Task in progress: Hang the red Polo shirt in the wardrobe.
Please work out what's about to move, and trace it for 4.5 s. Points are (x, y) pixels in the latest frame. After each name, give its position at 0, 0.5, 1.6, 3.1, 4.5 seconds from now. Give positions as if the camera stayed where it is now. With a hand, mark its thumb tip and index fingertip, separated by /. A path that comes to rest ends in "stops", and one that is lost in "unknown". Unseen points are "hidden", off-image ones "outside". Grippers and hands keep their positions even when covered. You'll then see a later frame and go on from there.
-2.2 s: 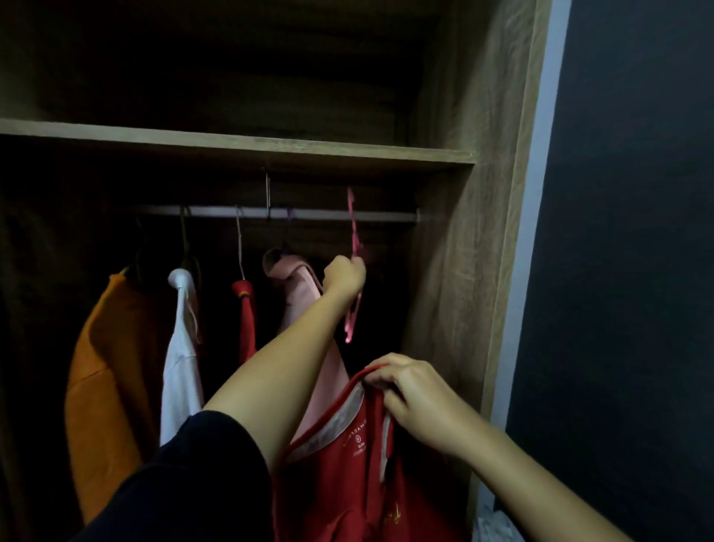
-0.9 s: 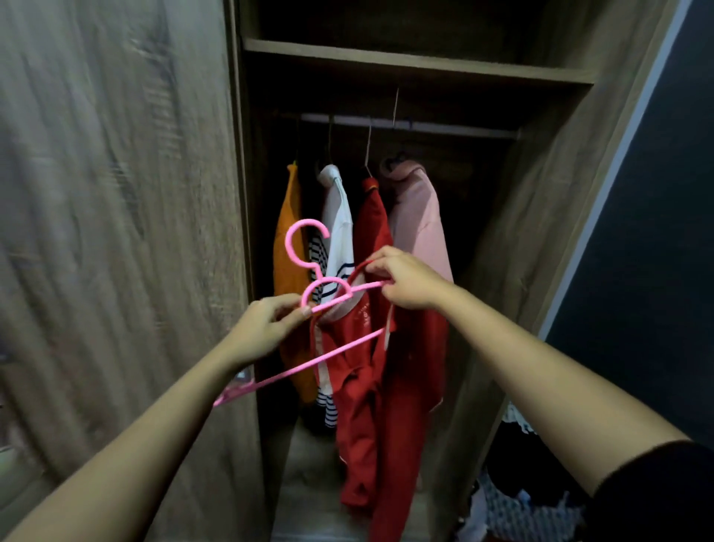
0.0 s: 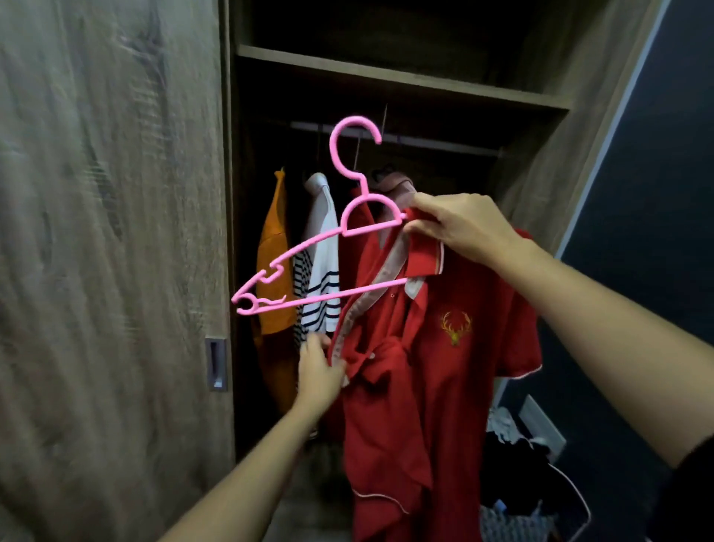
red polo shirt: (430, 374) (428, 399) (369, 370) (368, 355) (452, 266)
pink plastic hanger: (373, 227) (447, 263) (374, 233) (429, 246) (454, 183)
left hand: (340, 357)/(330, 346) (301, 311)/(309, 300) (317, 240)/(305, 241) (335, 262)/(315, 283) (411, 217)/(403, 190)
right hand: (408, 229)/(419, 209) (480, 269)/(480, 251) (448, 257)/(448, 239) (392, 242)/(379, 254) (452, 188)/(452, 200)

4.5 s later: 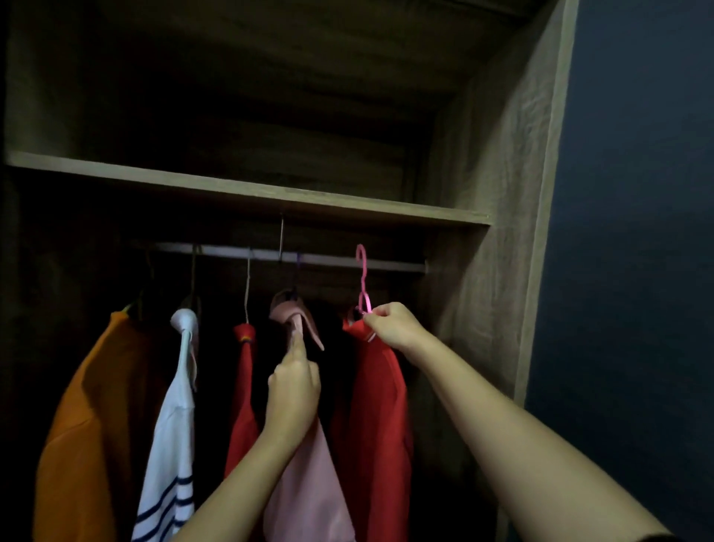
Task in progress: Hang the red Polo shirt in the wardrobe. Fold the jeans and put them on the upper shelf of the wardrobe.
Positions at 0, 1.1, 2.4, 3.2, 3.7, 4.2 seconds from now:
red polo shirt: (374, 436) (402, 396) hidden hidden hidden hidden
left hand: (308, 364)/(295, 325) (348, 349)/(323, 308) unknown
right hand: (363, 318)/(364, 334) (380, 318)/(376, 316) unknown

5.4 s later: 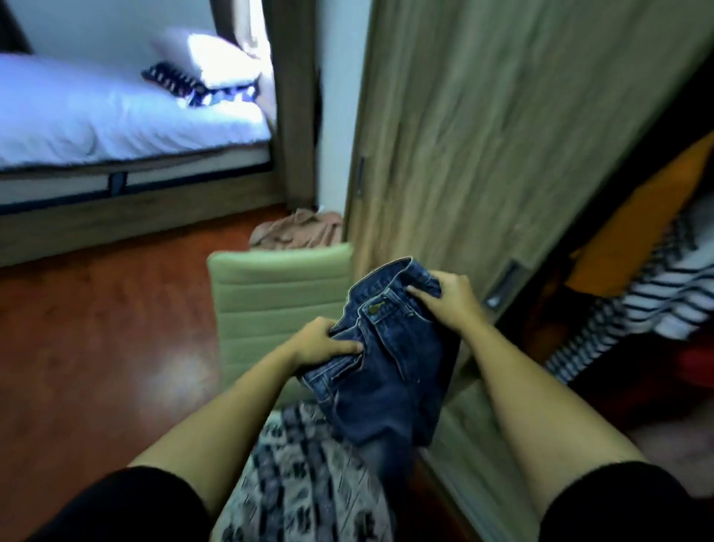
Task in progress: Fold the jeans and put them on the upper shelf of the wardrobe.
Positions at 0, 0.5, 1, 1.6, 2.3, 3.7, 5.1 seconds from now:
blue jeans: (385, 363) (479, 311) outside outside outside outside outside

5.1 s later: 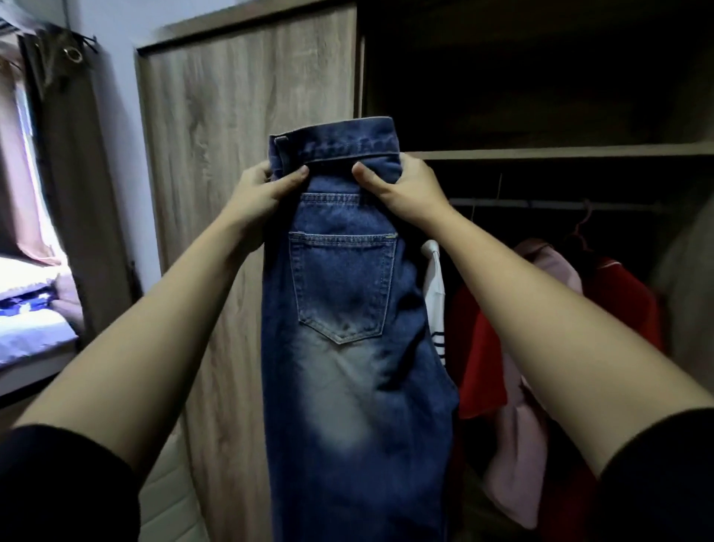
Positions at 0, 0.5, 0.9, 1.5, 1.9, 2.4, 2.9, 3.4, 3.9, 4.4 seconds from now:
blue jeans: (351, 346) (331, 327) (320, 320) (295, 319) (292, 337) (306, 378) (273, 408) (303, 392) (304, 390) (307, 372)
left hand: (309, 172)/(312, 171) (287, 129)/(288, 134) (264, 119)/(262, 120) (242, 107)/(252, 120) (235, 324)/(249, 308) (254, 263)/(264, 269) (232, 302)/(240, 295) (226, 262)/(230, 257) (225, 231)/(234, 221) (246, 280)/(240, 241)
right hand: (355, 167)/(368, 159) (385, 359)/(390, 346) (361, 278)/(377, 243) (322, 192)/(329, 177) (320, 171)/(325, 166) (387, 204)/(370, 238) (349, 327)/(348, 307) (366, 269)/(363, 252) (361, 268)/(374, 227) (363, 237)/(372, 207)

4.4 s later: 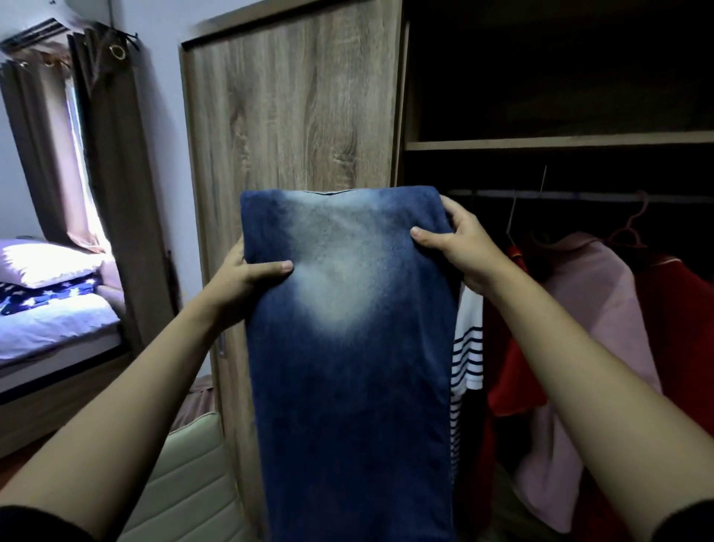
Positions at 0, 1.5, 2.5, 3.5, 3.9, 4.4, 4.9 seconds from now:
blue jeans: (351, 358) (342, 378) (355, 394) (335, 381) (334, 382) (342, 381) (352, 395)
left hand: (293, 266)/(287, 228) (309, 283)/(277, 232) (293, 330)/(304, 264) (289, 250)/(287, 249) (289, 253)/(287, 254) (279, 250)/(288, 249) (298, 257)/(305, 257)
right hand: (411, 224)/(418, 194) (403, 326)/(393, 308) (436, 302)/(450, 240) (422, 299)/(462, 257) (419, 291)/(443, 251) (436, 253)/(437, 281) (361, 265)/(378, 229)

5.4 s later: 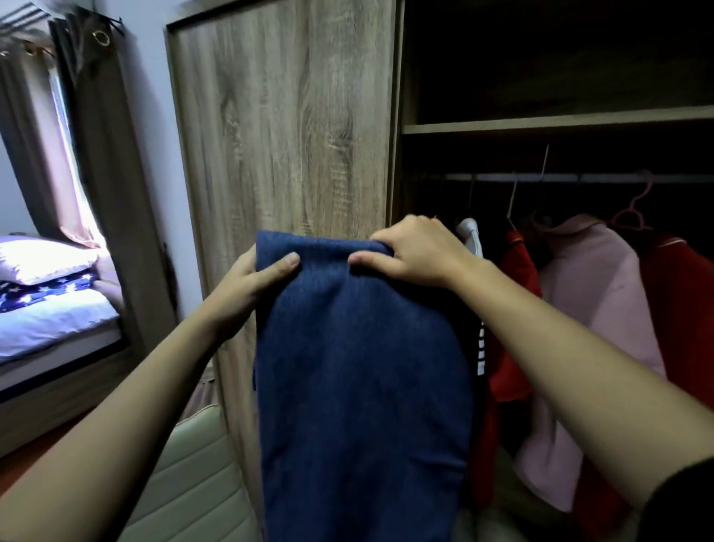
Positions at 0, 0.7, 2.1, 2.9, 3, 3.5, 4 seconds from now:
blue jeans: (363, 386) (404, 356) (335, 398) (341, 348) (346, 341) (352, 362) (353, 361)
left hand: (303, 261)/(302, 246) (350, 342)/(338, 301) (288, 335)/(281, 273) (280, 319)/(273, 253) (279, 302)/(270, 249) (281, 293)/(270, 275) (269, 257)/(267, 261)
right hand: (347, 249)/(378, 255) (377, 185)/(410, 190) (419, 368)/(408, 293) (424, 294)/(427, 275) (427, 281)/(428, 271) (447, 265)/(452, 258) (402, 285)/(421, 268)

